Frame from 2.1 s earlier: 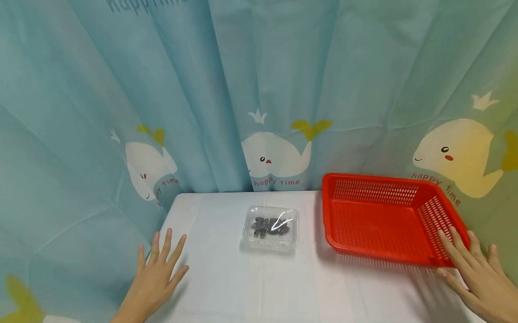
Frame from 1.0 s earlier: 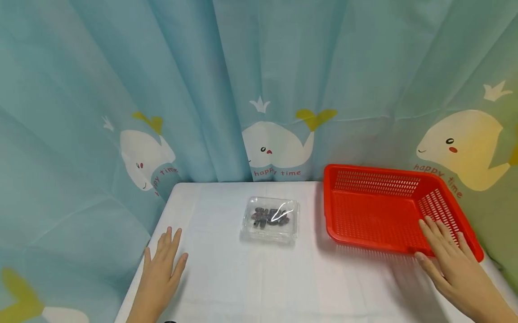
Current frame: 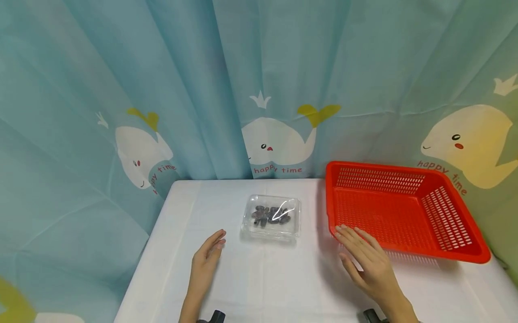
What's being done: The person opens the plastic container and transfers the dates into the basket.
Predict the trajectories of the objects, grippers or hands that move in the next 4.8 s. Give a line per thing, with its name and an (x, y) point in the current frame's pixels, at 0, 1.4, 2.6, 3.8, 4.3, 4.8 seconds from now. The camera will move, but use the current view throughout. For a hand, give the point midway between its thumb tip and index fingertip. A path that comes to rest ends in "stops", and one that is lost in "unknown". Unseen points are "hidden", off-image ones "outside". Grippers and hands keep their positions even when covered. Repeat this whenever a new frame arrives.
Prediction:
left hand: (221, 238) (244, 226) (244, 238) stops
right hand: (340, 246) (263, 237) (249, 247) (246, 245) stops

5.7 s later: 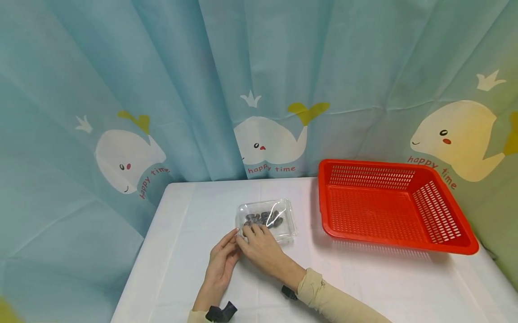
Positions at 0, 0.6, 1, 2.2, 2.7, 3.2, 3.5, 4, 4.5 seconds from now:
right hand: (239, 242) (240, 240) (239, 240) (262, 240) (275, 237) (284, 238) (289, 237) stops

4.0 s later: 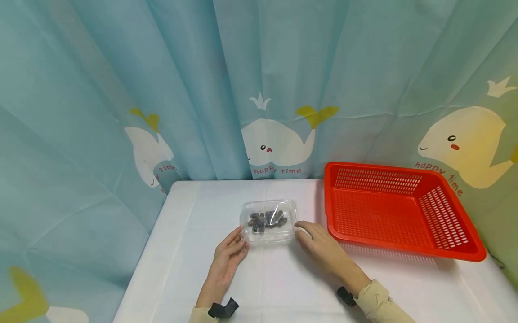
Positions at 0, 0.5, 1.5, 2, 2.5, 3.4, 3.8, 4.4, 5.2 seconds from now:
right hand: (297, 237) (295, 237) (296, 231) (296, 209) (293, 191) (291, 195) (292, 200) (294, 205) (294, 207)

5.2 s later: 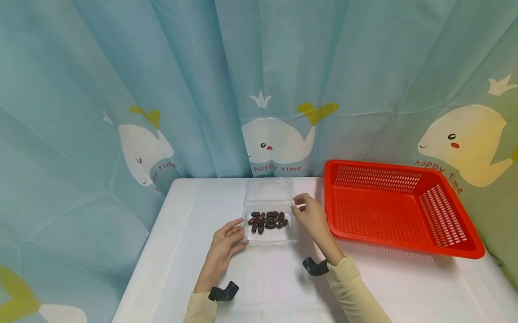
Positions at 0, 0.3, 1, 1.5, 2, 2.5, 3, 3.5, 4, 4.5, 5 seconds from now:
dark brown date: (282, 223) (282, 223) hidden hidden hidden (277, 216) (289, 201) (315, 187) (330, 183) (340, 184) (343, 190)
right hand: (294, 205) (289, 208) (279, 217) (281, 223) (278, 230) (275, 225) (291, 206) (318, 191) (334, 185) (343, 186) (347, 190)

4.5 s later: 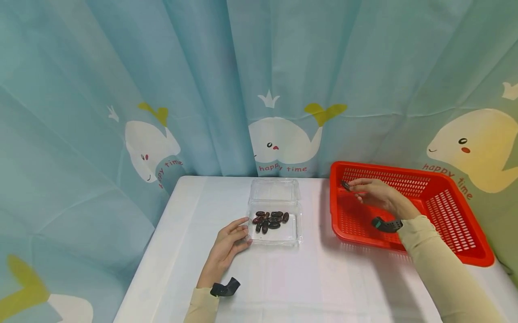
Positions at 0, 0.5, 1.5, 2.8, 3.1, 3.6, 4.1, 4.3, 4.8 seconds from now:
dark brown date: (346, 186) (349, 192) (350, 196) hidden (349, 195) stops
right hand: (349, 188) (353, 192) (357, 193) (313, 194) (298, 204) (285, 213) (279, 224) (280, 225) (277, 221)

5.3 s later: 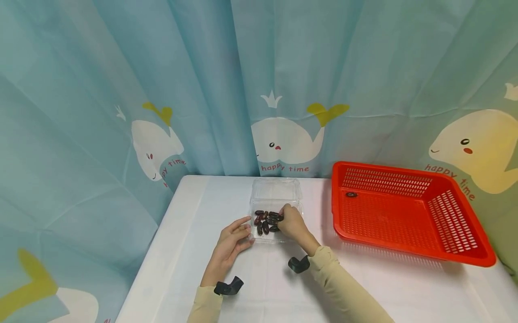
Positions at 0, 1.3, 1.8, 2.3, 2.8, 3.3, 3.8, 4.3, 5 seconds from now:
dark brown date: hidden (283, 207) (303, 197) (329, 190) (348, 189) (355, 195) (354, 202) stops
right hand: (281, 222) (282, 205) (302, 197) (328, 187) (346, 183) (354, 190) (354, 199) (352, 202) (354, 198)

